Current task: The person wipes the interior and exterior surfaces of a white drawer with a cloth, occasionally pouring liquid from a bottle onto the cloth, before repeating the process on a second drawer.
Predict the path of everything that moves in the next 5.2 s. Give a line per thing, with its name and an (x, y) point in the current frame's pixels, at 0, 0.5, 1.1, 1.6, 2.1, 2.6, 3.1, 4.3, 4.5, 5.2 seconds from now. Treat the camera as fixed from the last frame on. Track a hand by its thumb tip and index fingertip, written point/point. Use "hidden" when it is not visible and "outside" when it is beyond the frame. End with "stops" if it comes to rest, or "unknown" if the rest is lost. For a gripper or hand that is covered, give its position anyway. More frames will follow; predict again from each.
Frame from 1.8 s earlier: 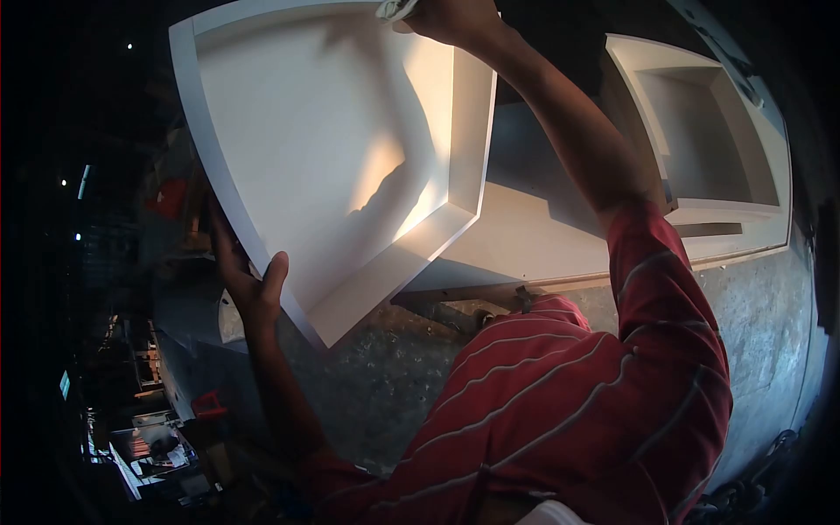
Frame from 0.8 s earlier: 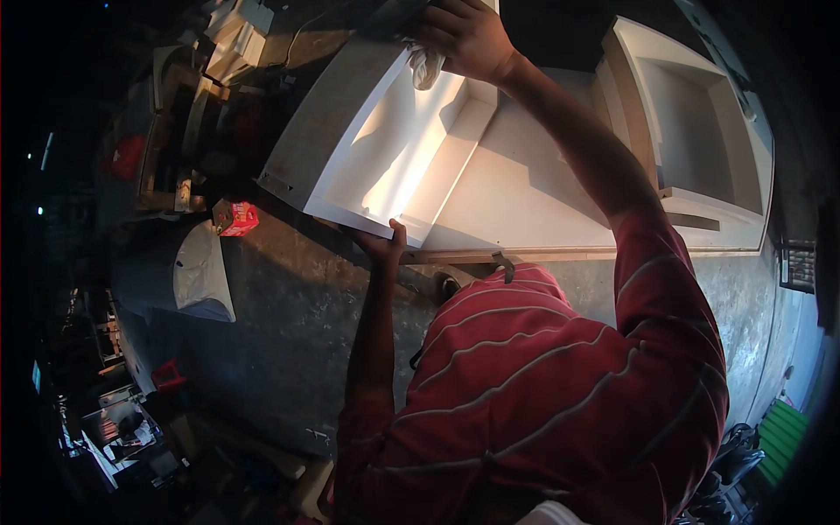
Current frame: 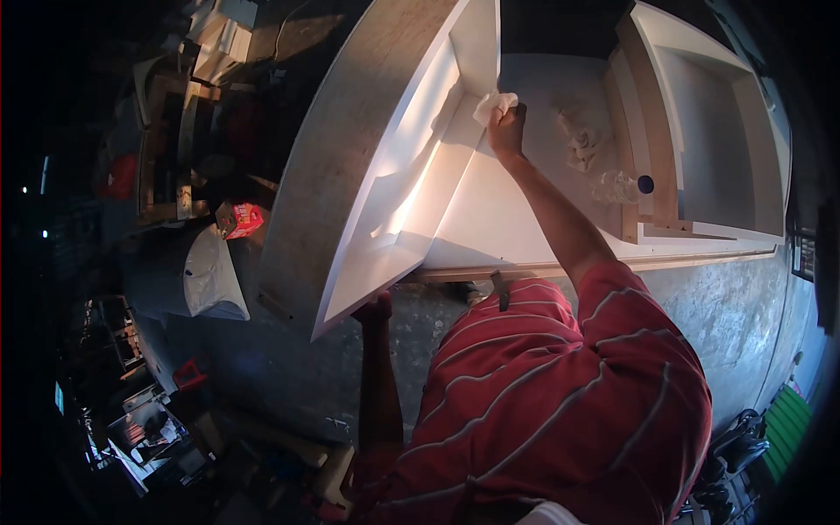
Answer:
white wooden drawer: (387, 164) (381, 175) (373, 180) (374, 182) (372, 176) (372, 180) (372, 177) (372, 175) (373, 173) (366, 159)
crumpled white cloth: (495, 106) (468, 124) (457, 157) (476, 112) (475, 113) (474, 121) hidden hidden hidden hidden
left hand: (382, 286)/(341, 271) (325, 302)/(277, 308) (323, 301)/(294, 299) (332, 302)/(286, 306) (331, 299)/(274, 311) (325, 303)/(285, 305) (329, 300)/(286, 301) (330, 299)/(285, 300) (336, 297)/(282, 300) (462, 232)/(451, 198)
right hand: (499, 103)/(507, 97) (466, 136)/(466, 119) (460, 154)/(456, 137) (468, 125)/(474, 111) (478, 111)/(480, 105) (470, 126)/(470, 120) (472, 127)/(473, 125) (470, 136)/(466, 128) (469, 125)/(471, 112) (470, 145)/(467, 135)

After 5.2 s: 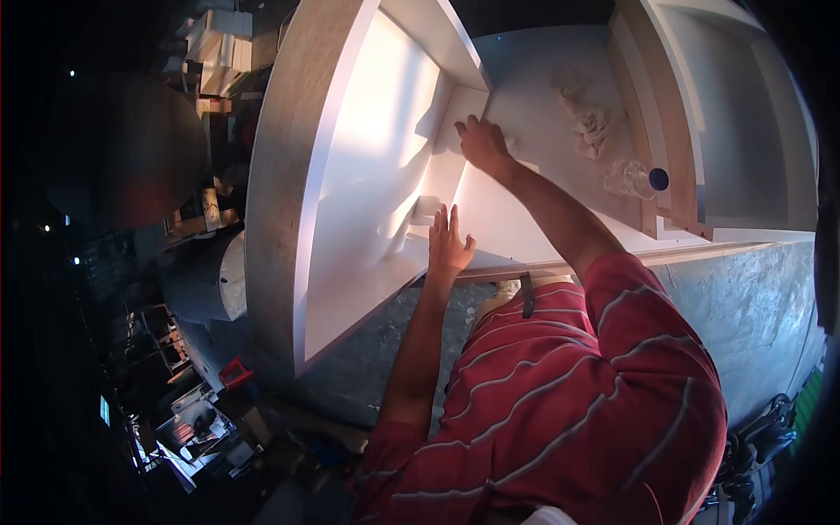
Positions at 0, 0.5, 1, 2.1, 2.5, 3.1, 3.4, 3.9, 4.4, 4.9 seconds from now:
white wooden drawer: (361, 171) (367, 171) (397, 156) (351, 227) (342, 228) stops
crumpled white cloth: hidden hidden hidden (424, 236) (385, 303) (396, 305) stops
left hand: (468, 233)/(453, 200) (464, 218)/(449, 191) (465, 224)/(451, 194) (351, 357)/(293, 357) (325, 353)/(294, 316) (315, 357)/(285, 316) (313, 359)/(285, 317) (317, 356)/(285, 317) (318, 353)/(285, 318) (325, 356)/(291, 321)
right hand: (467, 141)/(463, 131) (466, 147)/(458, 133) (463, 156)/(452, 139) (423, 239)/(417, 235) (392, 296)/(378, 289) (397, 296)/(387, 293) stops

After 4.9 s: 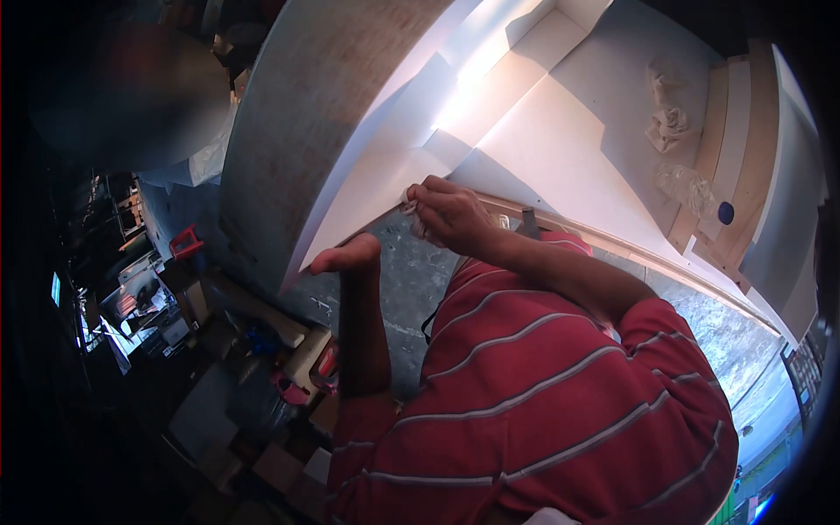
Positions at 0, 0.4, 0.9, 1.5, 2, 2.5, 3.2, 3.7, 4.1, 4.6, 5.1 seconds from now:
crumpled white cloth: (415, 214) (427, 156) (421, 174) (422, 184) (426, 186) (432, 179) (414, 183) (414, 183) (402, 196) (408, 192) (445, 173)
left hand: (313, 257)/(275, 199) (316, 254)/(285, 184) (319, 250)/(287, 182) (311, 249)/(276, 185) (307, 250)/(276, 187) (312, 249)/(280, 188) (323, 241)/(289, 180) (325, 241)/(286, 181) (329, 241)/(290, 182) (322, 241)/(284, 180) (314, 242)/(281, 177)
right hand: (423, 200)/(412, 198) (446, 144)/(426, 131) (417, 178)/(420, 173) (413, 188)/(420, 185) (413, 186)/(420, 185) (420, 181)/(427, 181) (416, 185)/(410, 169) (423, 189)/(404, 175) (425, 198)/(408, 185) (420, 203)/(407, 184) (455, 171)/(439, 158)

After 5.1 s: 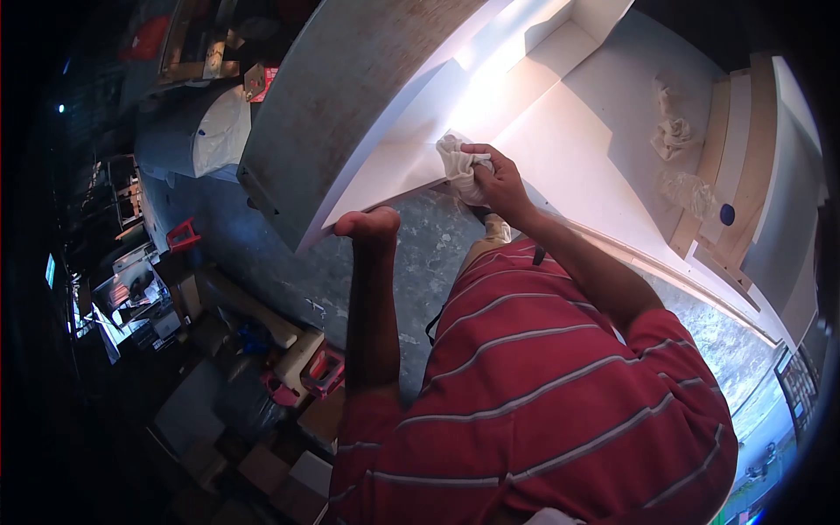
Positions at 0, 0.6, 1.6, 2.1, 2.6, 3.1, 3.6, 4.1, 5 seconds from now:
crumpled white cloth: (461, 167) (433, 183) (434, 193) (432, 190) (431, 190) (436, 187) (420, 198) (445, 189) (432, 164)
left hand: (332, 217)/(300, 153) (331, 218)/(300, 152) (342, 215)/(311, 154) (352, 212)/(319, 152) (349, 210)/(304, 150) (338, 210)/(298, 151) (346, 216)/(321, 149) (342, 213)/(313, 152) (347, 215)/(314, 148)
right hand: (470, 165)/(456, 152) (439, 186)/(428, 174) (439, 191)/(430, 178) (439, 192)/(430, 176) (433, 200)/(428, 178) (434, 197)/(429, 175) (430, 200)/(418, 185) (444, 185)/(430, 174) (438, 182)/(436, 158)

